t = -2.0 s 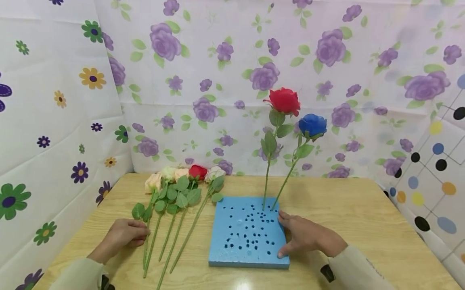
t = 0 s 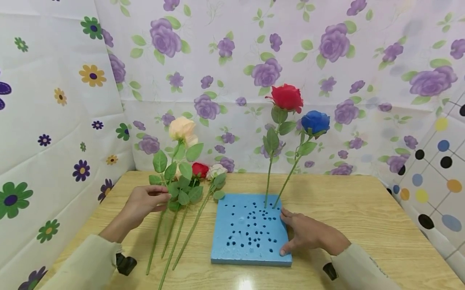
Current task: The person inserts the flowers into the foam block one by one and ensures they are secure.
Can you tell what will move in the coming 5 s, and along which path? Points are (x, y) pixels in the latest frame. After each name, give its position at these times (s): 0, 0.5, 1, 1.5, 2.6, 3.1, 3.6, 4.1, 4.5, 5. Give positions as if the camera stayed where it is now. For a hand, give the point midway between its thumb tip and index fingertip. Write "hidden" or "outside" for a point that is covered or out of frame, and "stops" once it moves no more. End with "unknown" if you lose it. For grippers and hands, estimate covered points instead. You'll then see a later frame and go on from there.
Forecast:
peach rose: (174, 160) (187, 154) (204, 147) (221, 147) (258, 148) (268, 153) (271, 162) (272, 165) (273, 166) (275, 168)
left hand: (170, 192) (185, 186) (201, 183) (218, 183) (254, 181) (261, 185) (264, 190) (265, 193) stops

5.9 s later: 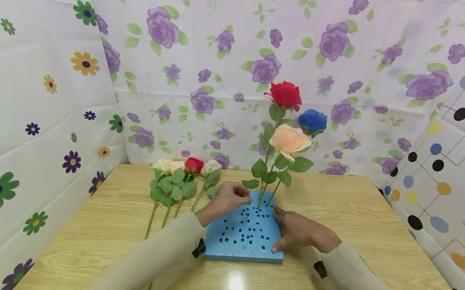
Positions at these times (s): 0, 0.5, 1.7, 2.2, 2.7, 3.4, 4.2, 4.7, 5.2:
red rose: (182, 201) (182, 201) (182, 201) (182, 201) (182, 201) (182, 202) (181, 190) (188, 172) (199, 153)
left hand: (248, 195) (212, 194) (166, 206) (159, 211) (168, 214) (179, 216) (176, 208) (182, 196) (193, 180)

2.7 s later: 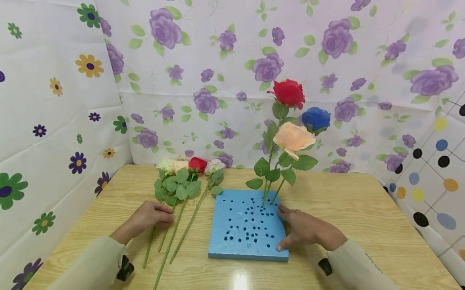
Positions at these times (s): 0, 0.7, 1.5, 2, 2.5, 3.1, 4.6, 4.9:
red rose: (186, 200) (188, 200) (187, 189) (193, 171) (205, 152) (217, 138) (239, 117) (241, 115)
left hand: (173, 214) (183, 215) (181, 207) (187, 195) (197, 179) (211, 168) (237, 147) (240, 146)

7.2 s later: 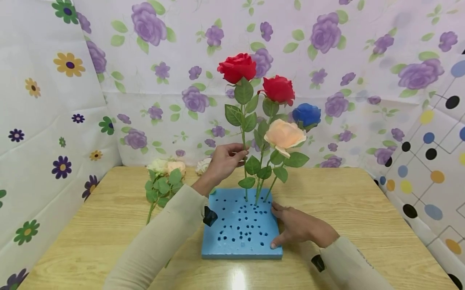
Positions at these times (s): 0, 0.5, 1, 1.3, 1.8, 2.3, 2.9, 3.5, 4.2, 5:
left hand: (245, 150) (245, 153) (245, 156) (244, 156) (237, 159) (222, 164) (201, 169) (189, 180) (188, 196) (189, 205)

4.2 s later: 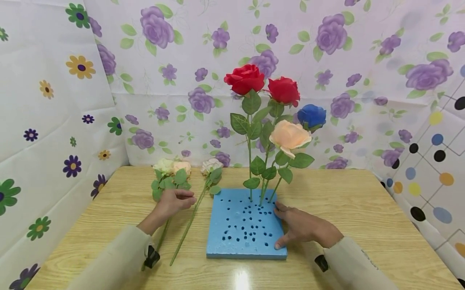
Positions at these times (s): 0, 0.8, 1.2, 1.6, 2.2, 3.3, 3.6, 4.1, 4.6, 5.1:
pale pink rose: (203, 191) (203, 191) (204, 191) (204, 187) (202, 165) (202, 133) (203, 129) (209, 125) (211, 125) (214, 130)
left hand: (193, 195) (194, 205) (195, 206) (195, 204) (196, 186) (203, 157) (207, 154) (214, 152) (217, 152) (222, 155)

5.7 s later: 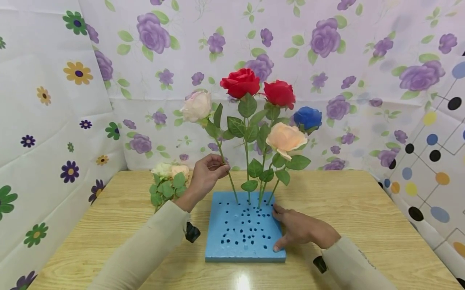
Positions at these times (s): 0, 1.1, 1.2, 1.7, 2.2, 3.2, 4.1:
pale pink rose: (217, 142) (222, 144) (222, 144) (225, 146) (228, 146) (234, 147) (235, 147)
left hand: (225, 164) (228, 168) (228, 168) (230, 169) (233, 172) (235, 173) (217, 179)

